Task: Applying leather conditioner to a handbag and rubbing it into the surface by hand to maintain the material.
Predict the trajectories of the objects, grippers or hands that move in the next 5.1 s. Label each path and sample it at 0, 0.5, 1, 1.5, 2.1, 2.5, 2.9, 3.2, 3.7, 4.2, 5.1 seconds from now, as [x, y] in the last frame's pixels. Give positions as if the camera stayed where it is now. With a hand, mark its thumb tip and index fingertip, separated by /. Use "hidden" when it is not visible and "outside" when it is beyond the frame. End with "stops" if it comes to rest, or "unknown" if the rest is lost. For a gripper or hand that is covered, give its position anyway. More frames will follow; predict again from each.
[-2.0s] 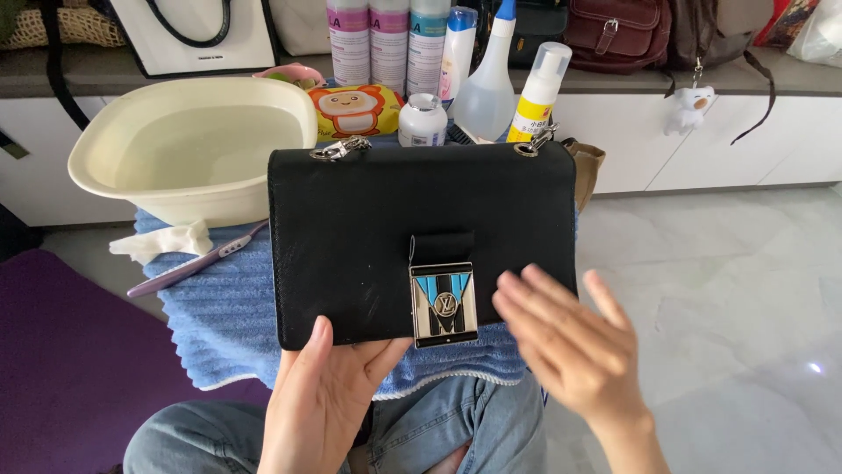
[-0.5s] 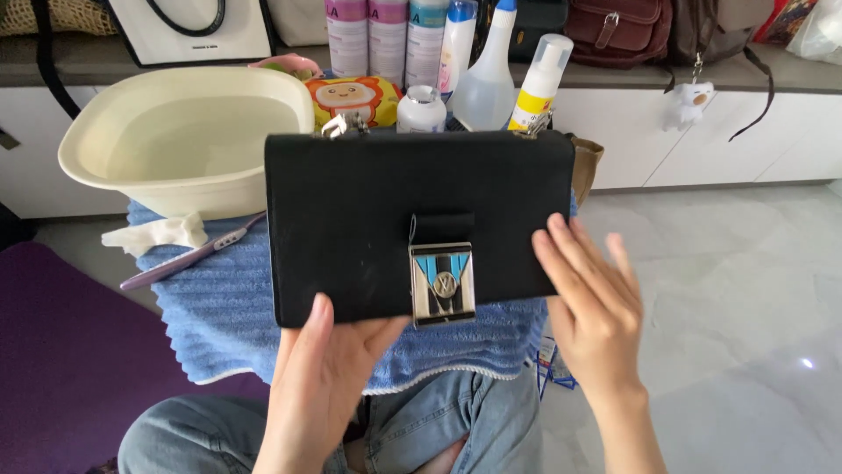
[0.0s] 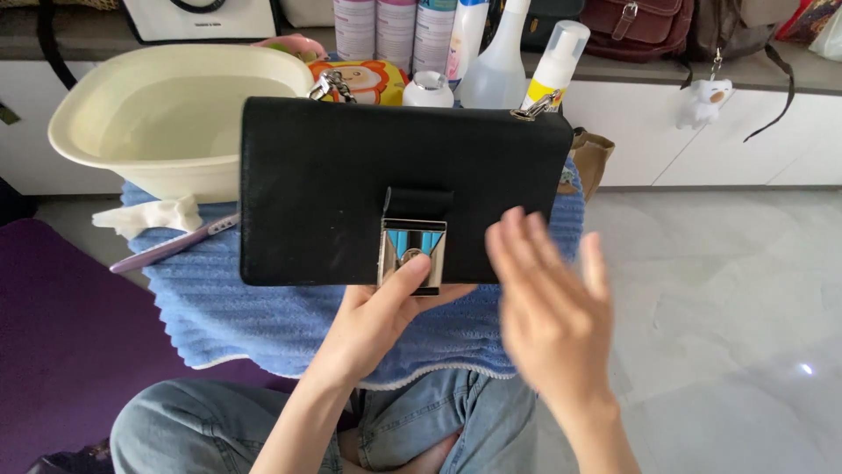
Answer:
left hand: [424, 260]/[459, 255] [415, 280]/[427, 278] [408, 276]/[421, 287] [412, 273]/[427, 254] [407, 273]/[433, 251] [413, 271]/[430, 276] [403, 267]/[414, 252] [412, 271]/[428, 272] [408, 273]/[421, 277] [411, 271]/[431, 266] [421, 266]/[414, 294]
right hand: [517, 277]/[486, 239] [457, 355]/[447, 273] [496, 327]/[473, 270] [396, 383]/[369, 297] [373, 231]/[398, 107] [304, 328]/[278, 212] [356, 255]/[372, 130] [317, 247]/[320, 142] [232, 244]/[213, 138] [256, 247]/[235, 144] [325, 365]/[302, 272]

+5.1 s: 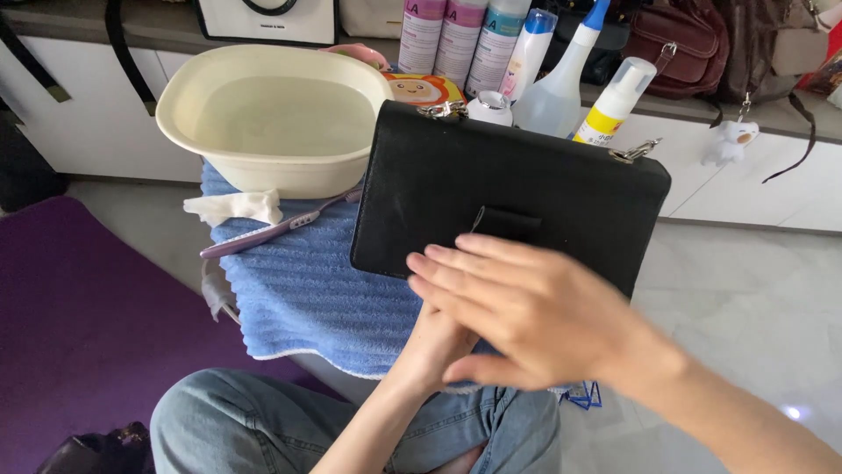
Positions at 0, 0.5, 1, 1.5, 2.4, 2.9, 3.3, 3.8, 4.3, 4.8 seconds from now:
left hand: [503, 279]/[495, 305] [511, 285]/[509, 291] [502, 293]/[504, 281] [500, 282]/[494, 307] [504, 281]/[495, 279] [505, 278]/[521, 270] [518, 272]/[515, 287] [514, 273]/[527, 272] [501, 264]/[505, 251] [497, 273]/[522, 275]
right hand: [444, 365]/[415, 275] [439, 321]/[419, 197] [416, 308]/[379, 215] [473, 288]/[439, 209] [482, 276]/[443, 181] [553, 210]/[554, 139] [560, 234]/[551, 142] [578, 283]/[558, 166] [584, 362]/[570, 285] [570, 356]/[564, 246]

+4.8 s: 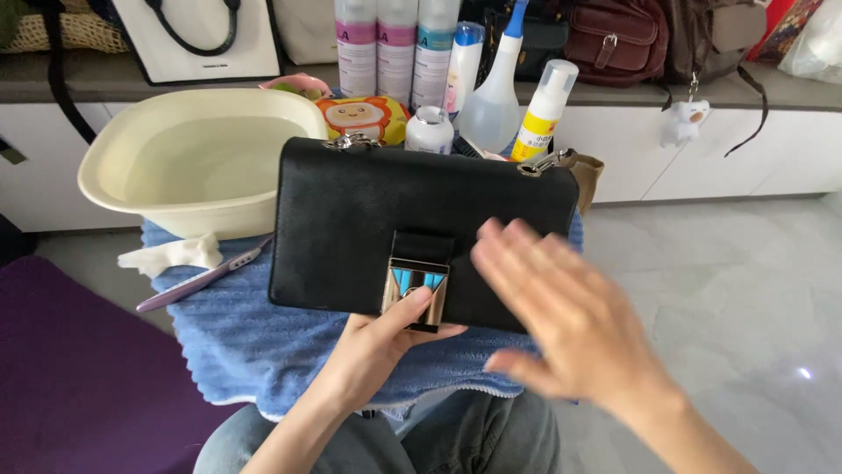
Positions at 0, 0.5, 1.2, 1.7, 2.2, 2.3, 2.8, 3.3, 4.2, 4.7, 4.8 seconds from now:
left hand: [423, 294]/[452, 291] [418, 297]/[444, 286] [416, 303]/[438, 309] [417, 304]/[433, 279] [422, 307]/[440, 283] [423, 302]/[441, 279] [423, 297]/[442, 277] [423, 297]/[445, 285] [420, 295]/[444, 278] stops
right hand: [485, 372]/[474, 262] [464, 404]/[446, 311] [368, 312]/[333, 231] [340, 305]/[362, 171] [349, 351]/[338, 267] [383, 331]/[362, 289] [420, 99]/[422, 97] [414, 91]/[421, 114] [484, 251]/[470, 187] [459, 279]/[442, 197] [467, 259]/[454, 180]

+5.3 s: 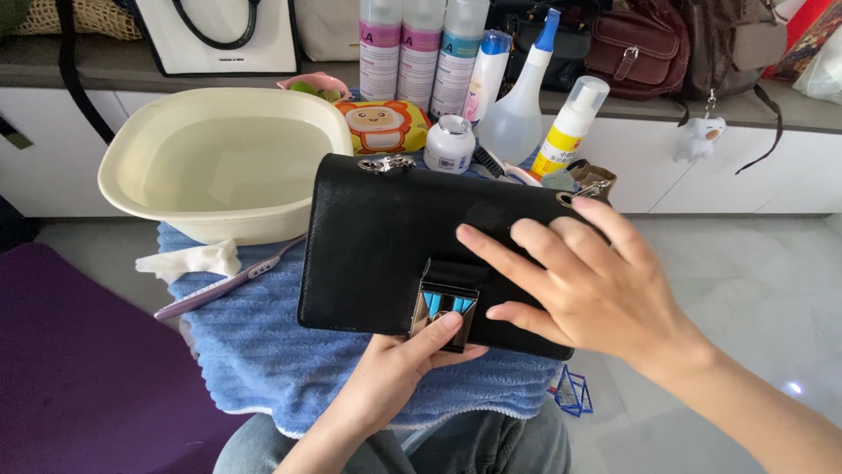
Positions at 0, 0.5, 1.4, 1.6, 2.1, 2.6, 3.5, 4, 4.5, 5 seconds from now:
left hand: [452, 321]/[464, 282] [454, 319]/[466, 283] [453, 316]/[475, 302] [453, 316]/[474, 308] [449, 315]/[474, 306] [449, 310]/[476, 306] [446, 310]/[478, 309] [443, 312]/[474, 312] [444, 314]/[473, 314] [440, 312]/[469, 305]
right hand: [488, 312]/[470, 222] [489, 300]/[461, 209] [542, 347]/[556, 286] [562, 349]/[562, 290] [561, 381]/[521, 283] [555, 373]/[508, 314] [536, 360]/[524, 259] [538, 353]/[517, 258] [565, 408]/[507, 350] [565, 385]/[510, 315]

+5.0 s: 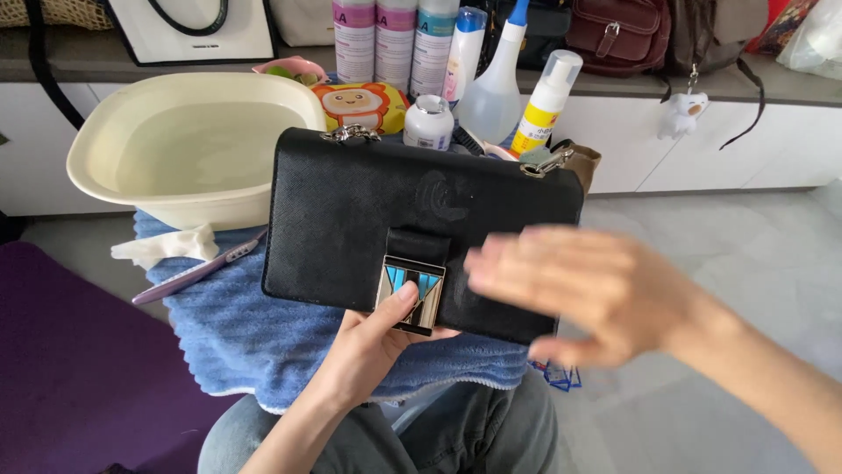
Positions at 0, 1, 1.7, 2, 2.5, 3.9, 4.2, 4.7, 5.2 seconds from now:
left hand: [414, 289]/[444, 282] [412, 286]/[440, 284] [428, 291]/[452, 270] [428, 292]/[451, 279] [419, 292]/[449, 299] [424, 294]/[455, 293] [426, 293]/[451, 274] [414, 299]/[440, 308] [418, 292]/[446, 283]
right hand: [528, 351]/[476, 286] [529, 392]/[482, 315] [502, 326]/[459, 216] [451, 282]/[384, 220] [430, 302]/[413, 156] [540, 308]/[471, 241] [442, 288]/[373, 235] [395, 315]/[344, 253] [499, 344]/[450, 251]

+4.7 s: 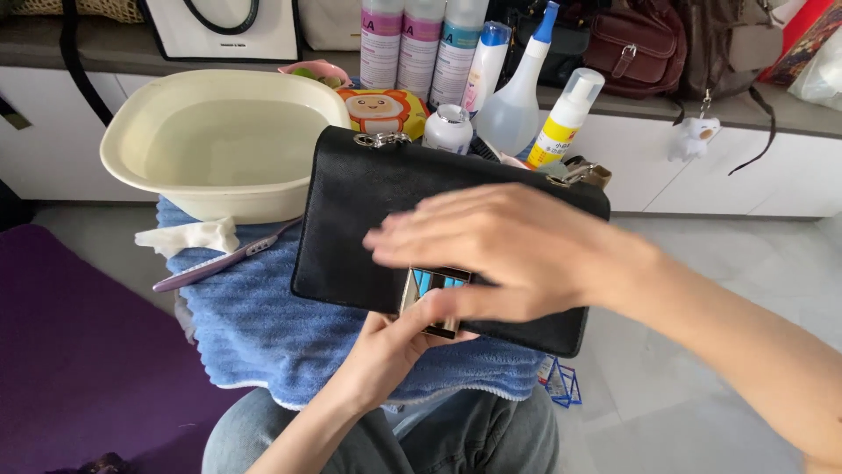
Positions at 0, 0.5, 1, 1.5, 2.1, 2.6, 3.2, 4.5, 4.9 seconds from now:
left hand: [431, 301]/[456, 311] [435, 294]/[463, 287] [442, 296]/[468, 291] [440, 302]/[461, 300] [451, 295]/[454, 309] [452, 293]/[444, 311] [444, 300]/[456, 293] [444, 298]/[469, 299] [451, 302]/[468, 298]
right hand: [424, 313]/[372, 249] [522, 348]/[475, 253] [452, 296]/[400, 230] [377, 318]/[341, 235] [408, 361]/[395, 256] [405, 340]/[368, 239] [451, 319]/[406, 228] [498, 343]/[459, 225] [468, 295]/[410, 214]

